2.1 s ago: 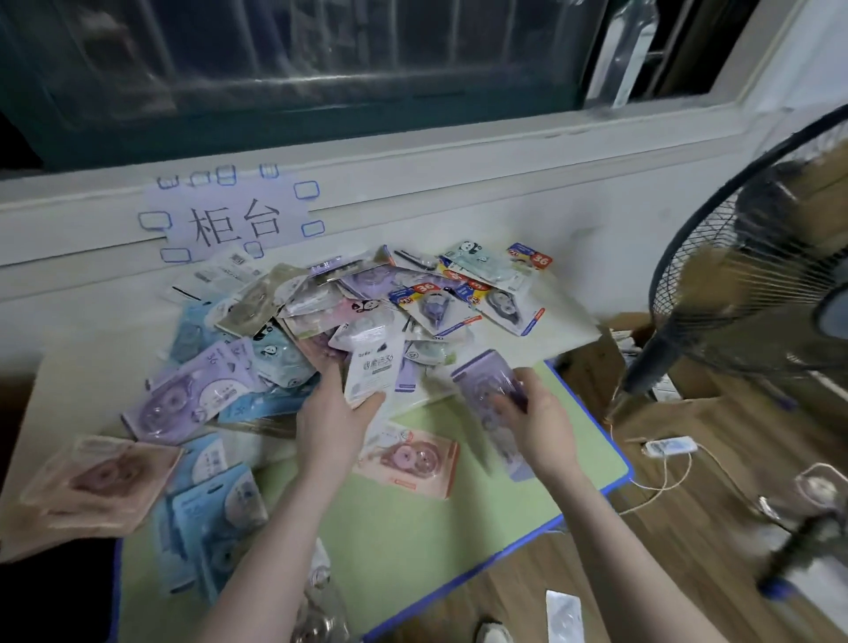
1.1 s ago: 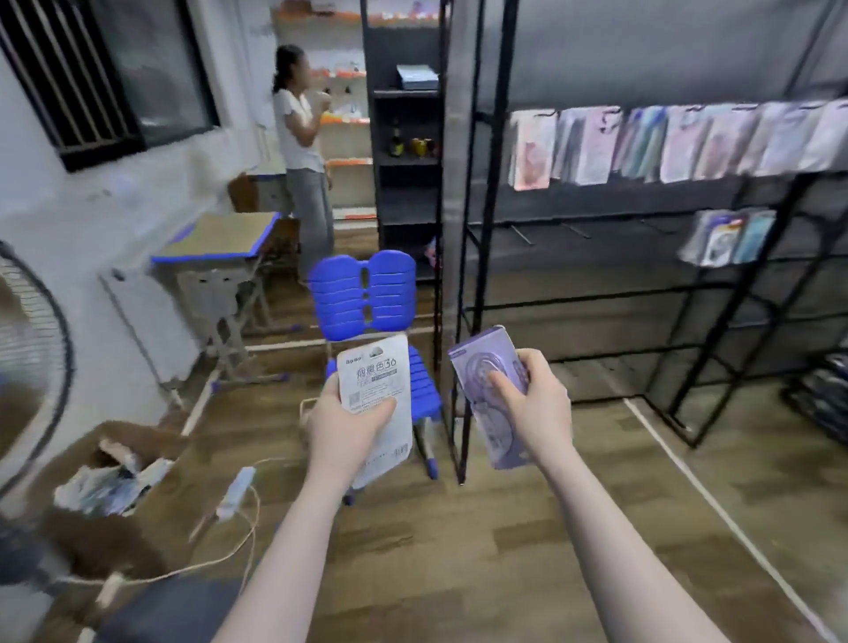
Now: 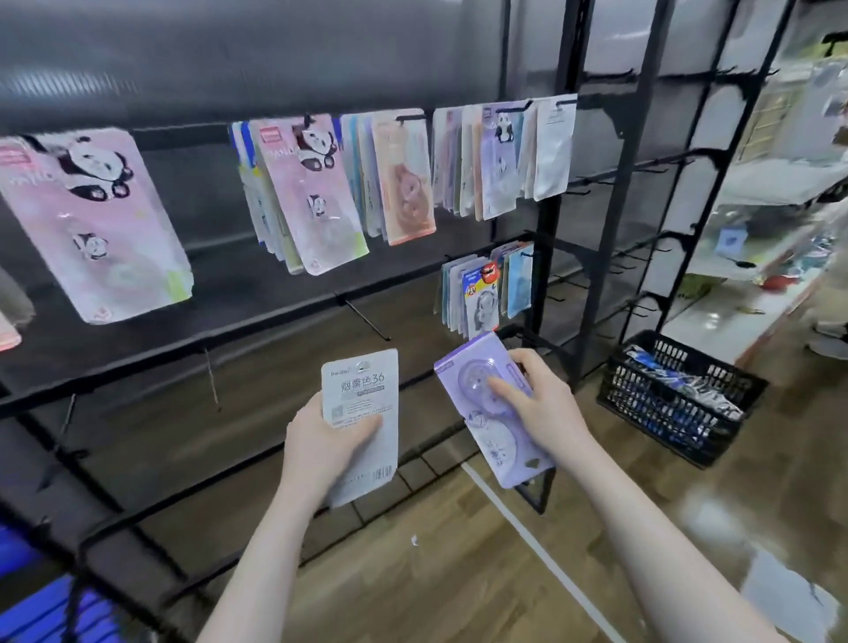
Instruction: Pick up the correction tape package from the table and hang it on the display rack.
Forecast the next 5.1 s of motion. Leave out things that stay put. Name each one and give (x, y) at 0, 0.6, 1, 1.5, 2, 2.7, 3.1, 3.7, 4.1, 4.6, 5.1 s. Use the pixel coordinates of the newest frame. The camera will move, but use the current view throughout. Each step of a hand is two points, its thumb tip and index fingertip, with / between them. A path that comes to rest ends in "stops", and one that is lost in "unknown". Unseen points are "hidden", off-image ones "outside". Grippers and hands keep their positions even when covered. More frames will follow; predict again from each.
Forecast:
purple correction tape package: (494, 410) (544, 321) (523, 300) (516, 288) (499, 290) (496, 297) (489, 301) stops
olive correction tape package: (362, 426) (463, 339) (457, 330) (444, 319) (449, 321) (464, 321) (468, 335) (387, 373) (338, 393) (334, 367) (346, 367)
teal panda correction tape package: hidden hidden hidden hidden hidden hidden hidden hidden (292, 398) (300, 391) (331, 396)
left hand: (374, 414)/(365, 400) (468, 331)/(457, 322) (462, 323)/(452, 314) (449, 313)/(442, 303) (453, 316)/(444, 306) (466, 316)/(457, 307) (470, 329)/(459, 320) (396, 362)/(378, 349) (338, 396)/(319, 380) (329, 385)/(313, 370) (341, 398)/(329, 395)
right hand: (490, 376)/(495, 367) (553, 326)/(526, 288) (537, 295)/(510, 276) (508, 262)/(498, 264) (486, 268)/(483, 269) (479, 269)/(475, 273) (478, 271)/(466, 267) (379, 331)/(369, 323) (348, 339)/(350, 342) (327, 328)/(329, 314) (327, 325)/(347, 326)

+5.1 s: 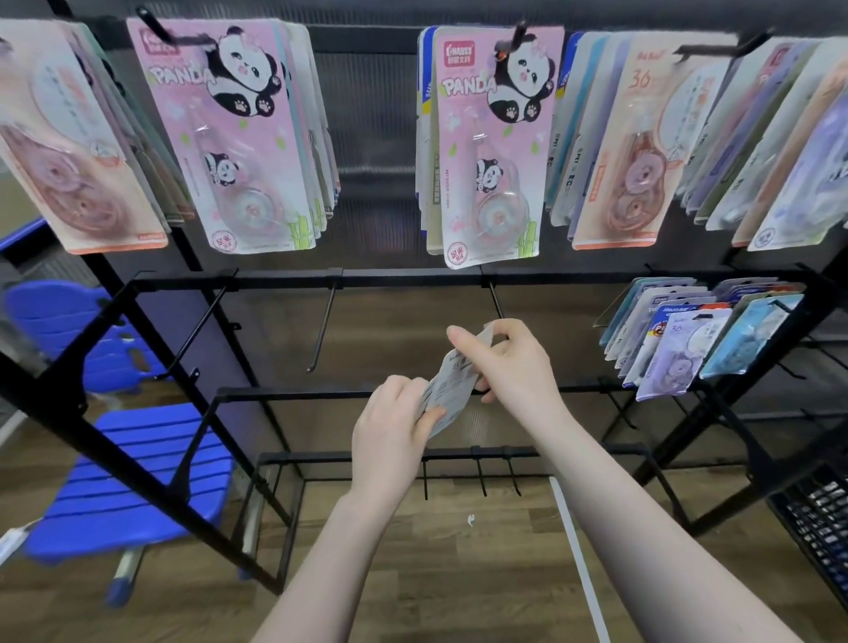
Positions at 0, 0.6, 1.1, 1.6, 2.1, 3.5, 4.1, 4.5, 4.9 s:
olive correction tape package: (454, 381) (483, 412) (517, 404) (515, 399) (495, 333) (509, 324) stops
teal panda correction tape package: (427, 402) (427, 414) (435, 424) (435, 408) (425, 396) (506, 402) (518, 411) (517, 402) (524, 400)
left hand: (437, 408)/(425, 400) (416, 425)/(414, 414) (430, 414)/(427, 402) (427, 395)/(433, 389) (415, 382)/(423, 371) (489, 432)/(467, 386) (485, 388)/(496, 390) (498, 371)/(507, 370) (495, 373)/(505, 373)
right hand: (449, 329)/(474, 333) (527, 395)/(501, 386) (528, 367)/(522, 369) (517, 348)/(509, 356) (504, 303)/(497, 304) (518, 362)/(509, 366) (518, 354)/(510, 352) (523, 357)/(508, 354) (537, 360)/(524, 355)

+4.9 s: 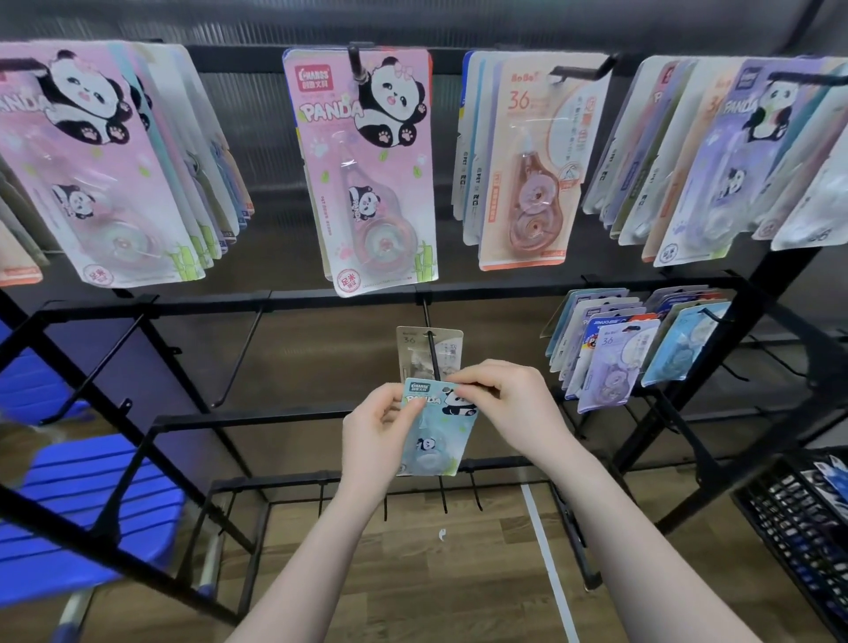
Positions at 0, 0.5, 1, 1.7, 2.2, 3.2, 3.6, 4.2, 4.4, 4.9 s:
teal panda correction tape package: (439, 428) (438, 436) (428, 377) (433, 365) stops
left hand: (417, 397)/(425, 398) (425, 397)/(428, 402) (416, 349)/(415, 352) (308, 496)/(247, 454) unknown
right hand: (457, 383)/(445, 378) (453, 385)/(441, 379) (459, 346)/(451, 338) (418, 457)/(422, 396) outside unknown

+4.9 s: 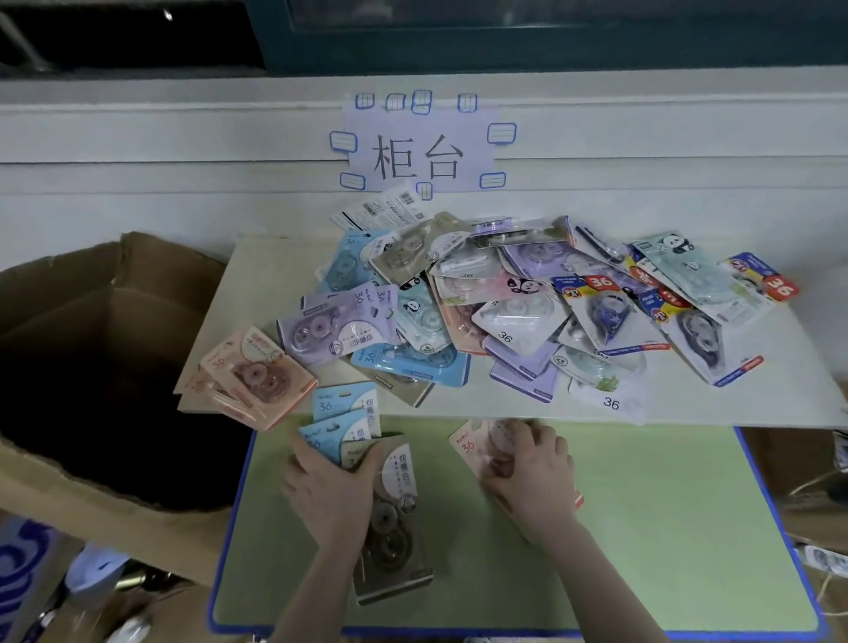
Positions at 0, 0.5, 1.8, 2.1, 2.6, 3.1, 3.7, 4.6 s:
pink correction tape package: (498, 460) (512, 498) (576, 529) (624, 621) hidden hidden hidden hidden
blue correction tape package: (346, 403) (365, 415) (462, 419) (522, 477) outside hidden hidden hidden
blue correction tape package: (337, 435) (342, 449) (421, 448) (463, 486) outside hidden hidden hidden
olive correction tape package: (388, 520) (408, 529) (461, 544) (459, 614) outside hidden hidden hidden
left hand: (384, 448)/(294, 434) (383, 456)/(328, 459) (455, 465)/(445, 456) (488, 522)/(471, 517) outside unknown
right hand: (482, 464)/(512, 423) (486, 493)/(540, 452) (594, 498)/(596, 491) (665, 601)/(662, 596) unknown

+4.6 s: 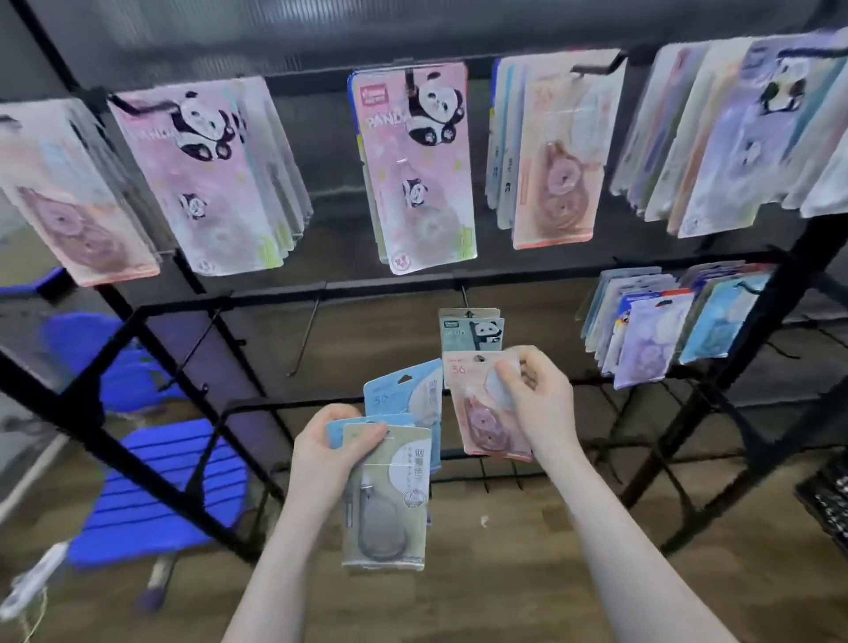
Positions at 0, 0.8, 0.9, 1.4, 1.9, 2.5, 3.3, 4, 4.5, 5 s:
pink correction tape package: (488, 404) (473, 344) (473, 344) (471, 332) (471, 332) (471, 332) hidden hidden hidden hidden
blue correction tape package: (407, 400) (419, 368) (424, 367) (461, 395) (479, 398) (478, 359) (474, 323) stops
blue correction tape package: (358, 427) (380, 378) (386, 376) (398, 382) (394, 388) (434, 419) (469, 404) (483, 379) (478, 329) (478, 329)
olive correction tape package: (387, 497) (397, 448) (400, 447) (401, 448) (396, 444) (395, 443) (426, 426) (402, 414) (466, 398) (492, 397)
left hand: (392, 428)/(363, 428) (399, 391)/(377, 389) (404, 390)/(382, 389) (405, 394)/(395, 392) (392, 396)/(388, 394) (392, 384)/(393, 380) (424, 371)/(421, 374) (387, 364)/(388, 362) (465, 355)/(470, 348) (478, 357)/(485, 354)
right hand: (503, 364)/(496, 365) (494, 310)/(489, 306) (481, 310)/(472, 306) (479, 354)/(476, 354) (491, 355)/(486, 346) (488, 317)/(493, 314) (476, 370)/(471, 377) (502, 348)/(499, 351) (518, 318)/(520, 306) (560, 376)/(563, 358)

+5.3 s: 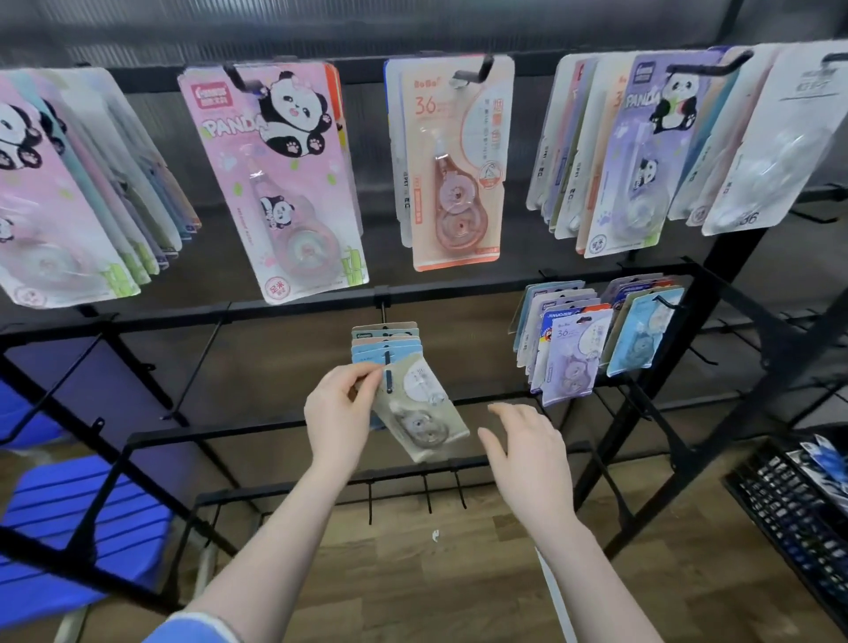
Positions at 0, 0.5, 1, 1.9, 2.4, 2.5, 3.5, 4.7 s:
olive correction tape package: (417, 408) (389, 400) hidden hidden hidden hidden hidden hidden
left hand: (375, 375)/(380, 373) (307, 414)/(294, 396) outside unknown
right hand: (485, 427)/(491, 403) (416, 449)/(428, 417) outside unknown

